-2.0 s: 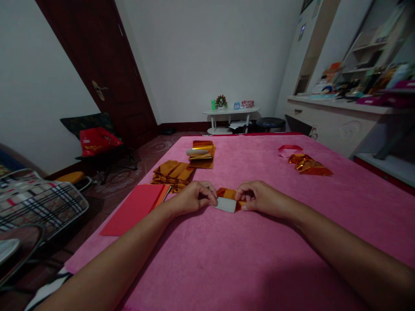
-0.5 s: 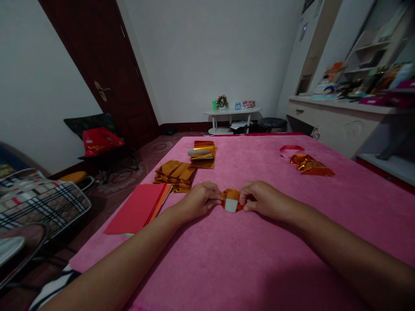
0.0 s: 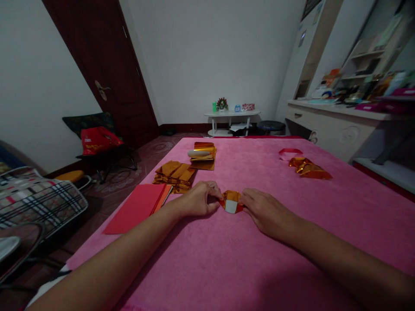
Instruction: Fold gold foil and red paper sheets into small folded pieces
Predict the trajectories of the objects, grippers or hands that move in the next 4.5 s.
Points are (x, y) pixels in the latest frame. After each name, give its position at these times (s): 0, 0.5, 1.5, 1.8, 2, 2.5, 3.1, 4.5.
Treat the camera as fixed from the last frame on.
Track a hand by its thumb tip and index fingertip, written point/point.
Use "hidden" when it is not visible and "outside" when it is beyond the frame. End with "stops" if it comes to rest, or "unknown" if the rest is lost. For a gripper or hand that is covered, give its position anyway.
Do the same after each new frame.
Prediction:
folded gold foil piece: (231, 201) (232, 197) (234, 196) (234, 187) (230, 175) (223, 185) (223, 192) (227, 182)
left hand: (218, 205)/(226, 204) (221, 200)/(225, 200) (226, 197)/(221, 192) (227, 188)/(221, 190) (228, 183)/(221, 186) (227, 186)/(224, 185) (229, 188)/(229, 183) (228, 186)/(226, 190)
right hand: (249, 207)/(243, 210) (246, 204)/(245, 207) (246, 201)/(248, 201) (244, 189)/(245, 192) (241, 173)/(240, 179) (233, 186)/(232, 183) (233, 186)/(232, 188) (238, 181)/(235, 185)

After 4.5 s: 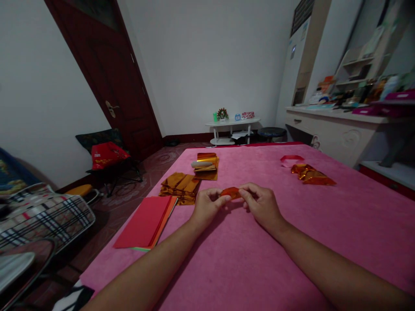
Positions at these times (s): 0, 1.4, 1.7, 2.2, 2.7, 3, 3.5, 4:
left hand: (231, 196)/(230, 200) (220, 189)/(221, 205) (226, 195)/(223, 186) (225, 198)/(230, 189) (222, 198)/(227, 195) (221, 196)/(225, 197) (226, 197)/(221, 204) (225, 193)/(223, 204)
right hand: (241, 191)/(238, 195) (243, 186)/(249, 203) (246, 185)/(248, 197) (242, 188)/(244, 202) (238, 195)/(240, 199) (242, 197)/(242, 201) stops

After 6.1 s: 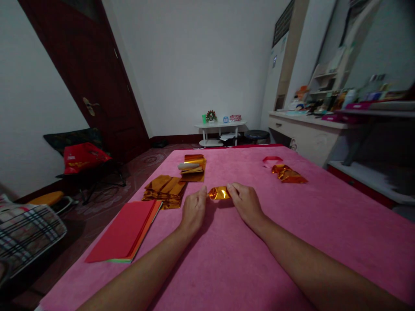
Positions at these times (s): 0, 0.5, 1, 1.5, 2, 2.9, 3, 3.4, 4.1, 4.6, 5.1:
folded gold foil piece: (219, 194) (309, 177) (297, 180) (292, 171) (300, 169) (287, 172) (286, 172) (284, 171) (285, 169) (285, 169) (280, 169)
folded gold foil piece: hidden hidden hidden hidden hidden hidden hidden hidden (303, 185) (293, 194) (293, 194)
left hand: (204, 188)/(209, 206) (206, 189)/(213, 207) (207, 189)/(213, 207) (210, 190)/(214, 209) (211, 191)/(215, 209) (212, 192)/(216, 210) (213, 192)/(216, 210) (213, 192)/(216, 211) (214, 193)/(218, 211) stops
right hand: (231, 185)/(233, 196) (316, 171)/(314, 175) (305, 179)/(303, 178) (298, 176)/(299, 177) (312, 170)/(313, 170) (301, 174)/(298, 172) (302, 170)/(298, 168) (290, 169)/(287, 164) (310, 179)/(310, 182) (298, 165)/(294, 162) (286, 168)/(287, 168)

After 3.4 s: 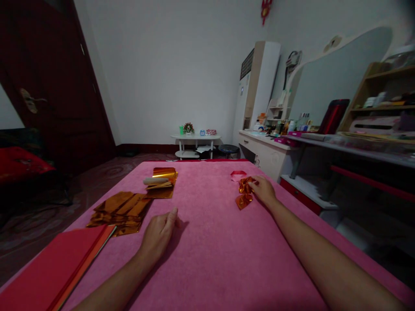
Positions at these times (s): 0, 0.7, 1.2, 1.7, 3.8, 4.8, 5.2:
folded gold foil piece: (246, 185) (246, 183) (246, 183) (243, 183) (226, 172) stops
folded gold foil piece: hidden (258, 198) (249, 208) stops
right hand: (251, 183)/(249, 179) (262, 193)/(263, 195) (256, 180)/(254, 177) (248, 182)/(249, 182) (233, 169)/(233, 166) (234, 173)/(235, 174) (233, 171)/(235, 169)

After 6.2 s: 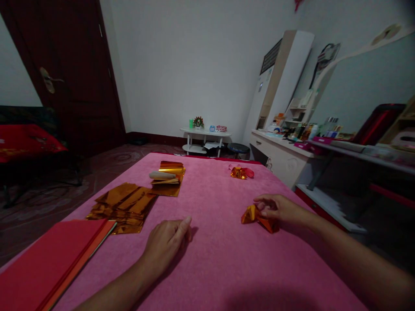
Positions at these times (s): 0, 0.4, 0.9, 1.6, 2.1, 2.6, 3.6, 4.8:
folded gold foil piece: (250, 215) (250, 218) (243, 206) (243, 194) (239, 178) stops
folded gold foil piece: (270, 225) (270, 225) (270, 225) (270, 225) (270, 225) (270, 225) (245, 194) (242, 183)
left hand: (188, 219)/(188, 245) (192, 221)/(186, 244) (194, 220)/(186, 244) (195, 223)/(185, 244) (194, 223)/(184, 244) (195, 224)/(184, 244) stops
right hand: (262, 214)/(253, 203) (265, 221)/(249, 204) (252, 213)/(245, 203) (250, 196)/(250, 192) (248, 180)/(248, 182) (256, 194)/(265, 199) (250, 192)/(255, 196) (252, 175)/(252, 174)

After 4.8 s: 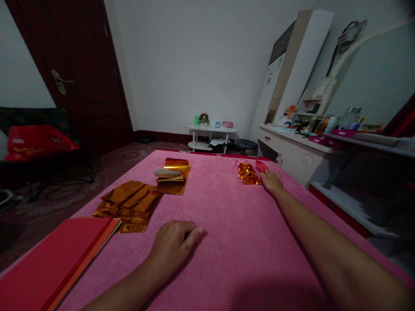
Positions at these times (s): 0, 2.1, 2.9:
right hand: (262, 173)/(262, 171) (274, 177)/(268, 173) (260, 176)/(260, 173)

